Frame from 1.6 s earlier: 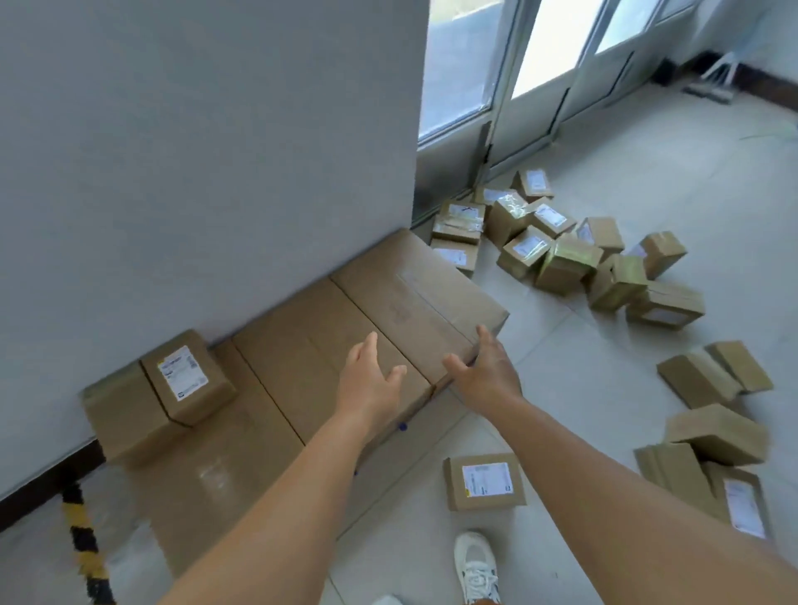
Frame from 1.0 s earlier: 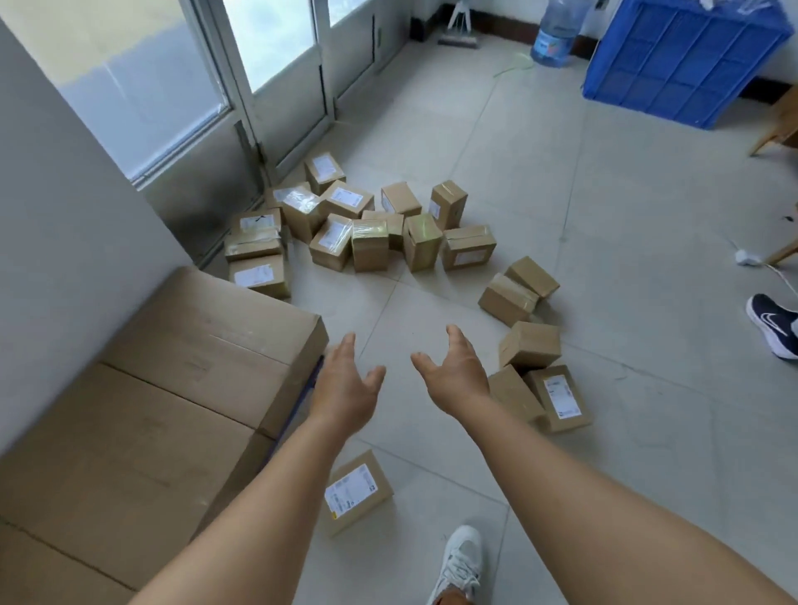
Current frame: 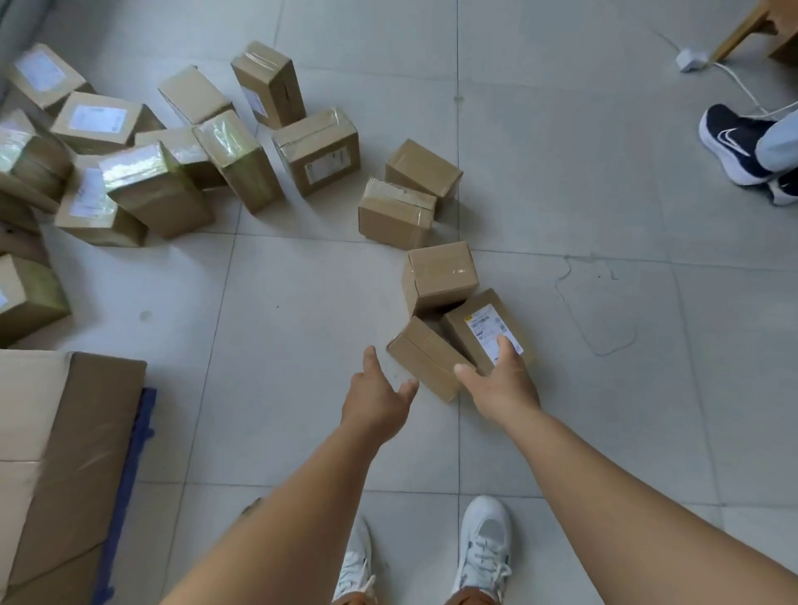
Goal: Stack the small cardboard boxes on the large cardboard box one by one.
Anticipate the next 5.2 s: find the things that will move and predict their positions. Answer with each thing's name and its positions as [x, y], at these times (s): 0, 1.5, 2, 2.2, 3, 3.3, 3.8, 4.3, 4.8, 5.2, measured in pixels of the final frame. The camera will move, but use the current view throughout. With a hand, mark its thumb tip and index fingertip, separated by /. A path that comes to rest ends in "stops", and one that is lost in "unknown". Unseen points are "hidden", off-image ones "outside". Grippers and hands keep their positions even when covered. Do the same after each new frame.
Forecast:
small cardboard box with scribbled label: [440, 276] [437, 257] [398, 234] [338, 237] outside outside outside outside outside outside
small cardboard box with white label: [489, 334] [457, 322] [460, 310] [440, 294] outside outside outside outside outside outside
left hand: [411, 373]/[364, 341] [420, 279]/[436, 221] [408, 273]/[348, 208] [360, 277]/[266, 223] outside outside unknown
right hand: [459, 360]/[500, 330] [434, 351]/[472, 303] [424, 332]/[481, 290] [401, 325]/[466, 270] outside/[7, 378] outside unknown

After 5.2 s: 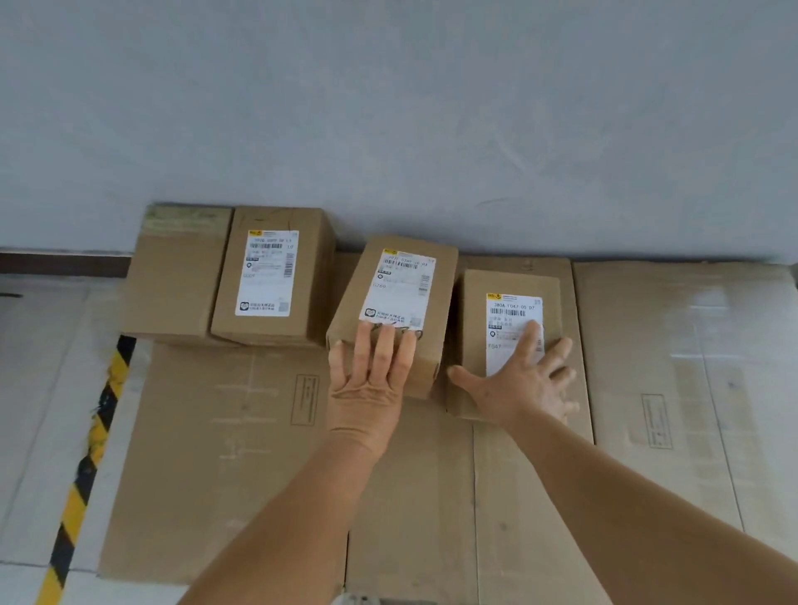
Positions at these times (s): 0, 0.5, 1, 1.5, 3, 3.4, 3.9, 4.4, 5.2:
small cardboard box with scribbled label: [394, 309] [360, 308] [354, 278] [353, 277] [347, 285] stops
small cardboard box with white label: [509, 342] [472, 328] [455, 289] [454, 283] [425, 279] stops
left hand: [381, 402]/[401, 325] [375, 360]/[300, 369] [367, 329]/[335, 340] [366, 327]/[358, 333] unknown
right hand: [449, 369]/[535, 321] [460, 369]/[513, 361] [475, 333]/[498, 316] [464, 326]/[490, 322] unknown

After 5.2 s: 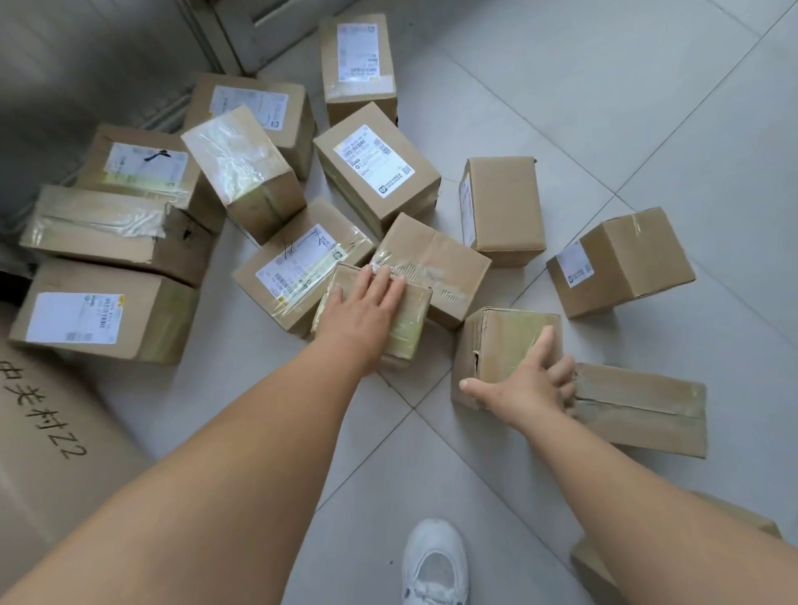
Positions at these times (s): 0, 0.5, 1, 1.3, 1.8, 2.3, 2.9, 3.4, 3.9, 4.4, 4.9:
small cardboard box with yellow tape: [372, 314] [346, 333] [65, 356] outside outside outside outside outside outside outside outside
small yellow-taped box with loose flap: [505, 357] [489, 363] [225, 344] outside outside outside outside outside outside outside outside
left hand: [368, 343]/[398, 263] [338, 363]/[338, 267] outside unknown
right hand: [460, 381]/[553, 326] [454, 403]/[535, 318] [99, 470]/[212, 239] outside outside outside outside outside outside outside outside

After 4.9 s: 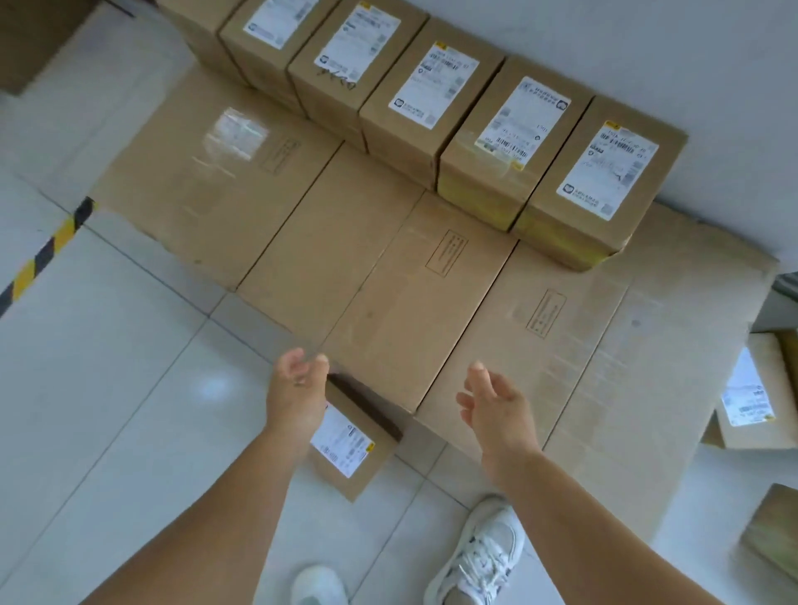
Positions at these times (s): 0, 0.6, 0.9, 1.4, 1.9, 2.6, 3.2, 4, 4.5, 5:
small cardboard box with white label: [349, 437] [335, 435] [350, 438] [471, 558] outside outside outside outside outside outside
small taped box with pen-marked label: [773, 530] [773, 530] [773, 530] [773, 530] [773, 530] [773, 530] outside outside outside outside
left hand: [321, 354]/[304, 345] [325, 448]/[306, 452] [350, 463]/[343, 455] [459, 593]/[454, 561] outside outside outside outside outside outside
right hand: [471, 364]/[458, 377] [368, 437]/[393, 416] [374, 464]/[400, 429] [496, 599]/[514, 590] outside outside outside outside outside outside

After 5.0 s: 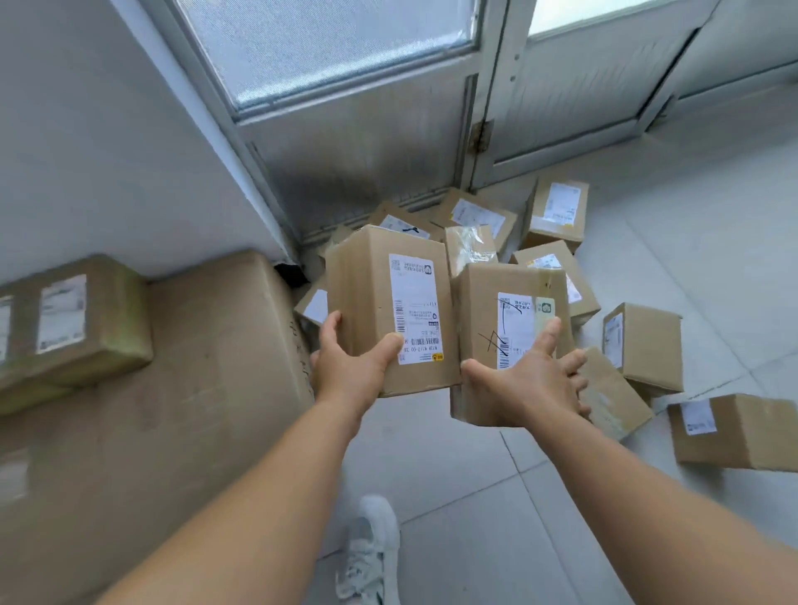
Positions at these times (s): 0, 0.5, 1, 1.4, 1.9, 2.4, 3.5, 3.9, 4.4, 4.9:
small cardboard box with white label: [393, 311] [160, 326] [134, 319] [155, 301] [142, 294] [144, 284] [151, 284] stops
small taped box with pen-marked label: [514, 341] [323, 317] [256, 292] [259, 276] [238, 273] [232, 266] [226, 265] stops
small labelled box with handwritten number: [314, 306] [314, 306] [314, 306] [314, 306] [314, 306] [314, 306] [314, 306] [314, 306] [314, 306] [348, 312]
small cardboard box with clear-taped seam: [338, 241] [338, 241] [338, 241] [338, 241] [338, 241] [338, 241] [338, 241] [338, 241] [338, 241] [359, 256]
left hand: [394, 331]/[337, 305] [157, 347]/[114, 354] [116, 335]/[113, 344] [134, 317]/[148, 336] [157, 325]/[170, 335] [165, 319]/[183, 325] [233, 306]/[223, 345] [321, 301]/[303, 323] [333, 304]/[314, 326] [339, 321]/[340, 332]
right hand: [462, 361]/[558, 316] [250, 352]/[347, 279] [190, 317]/[268, 259] [206, 299]/[268, 248] [237, 287]/[262, 261] [244, 282]/[257, 249] [298, 268]/[347, 260] [365, 260]/[407, 239] [367, 274]/[390, 247] [369, 293]/[375, 242]

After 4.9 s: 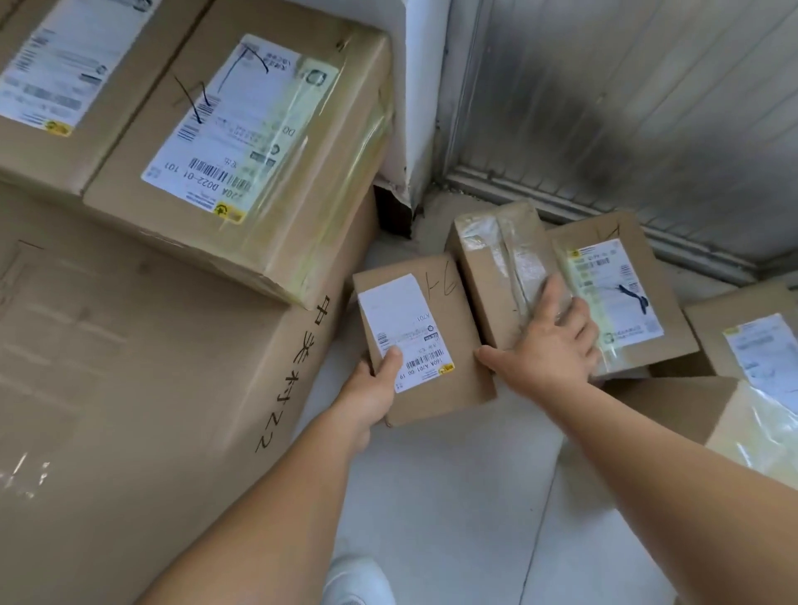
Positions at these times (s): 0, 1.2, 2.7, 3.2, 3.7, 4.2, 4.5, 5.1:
small labelled box with handwritten number: [421, 338] hidden hidden hidden outside outside outside outside
small cardboard box with clear-taped seam: [511, 277] hidden hidden hidden outside outside outside outside

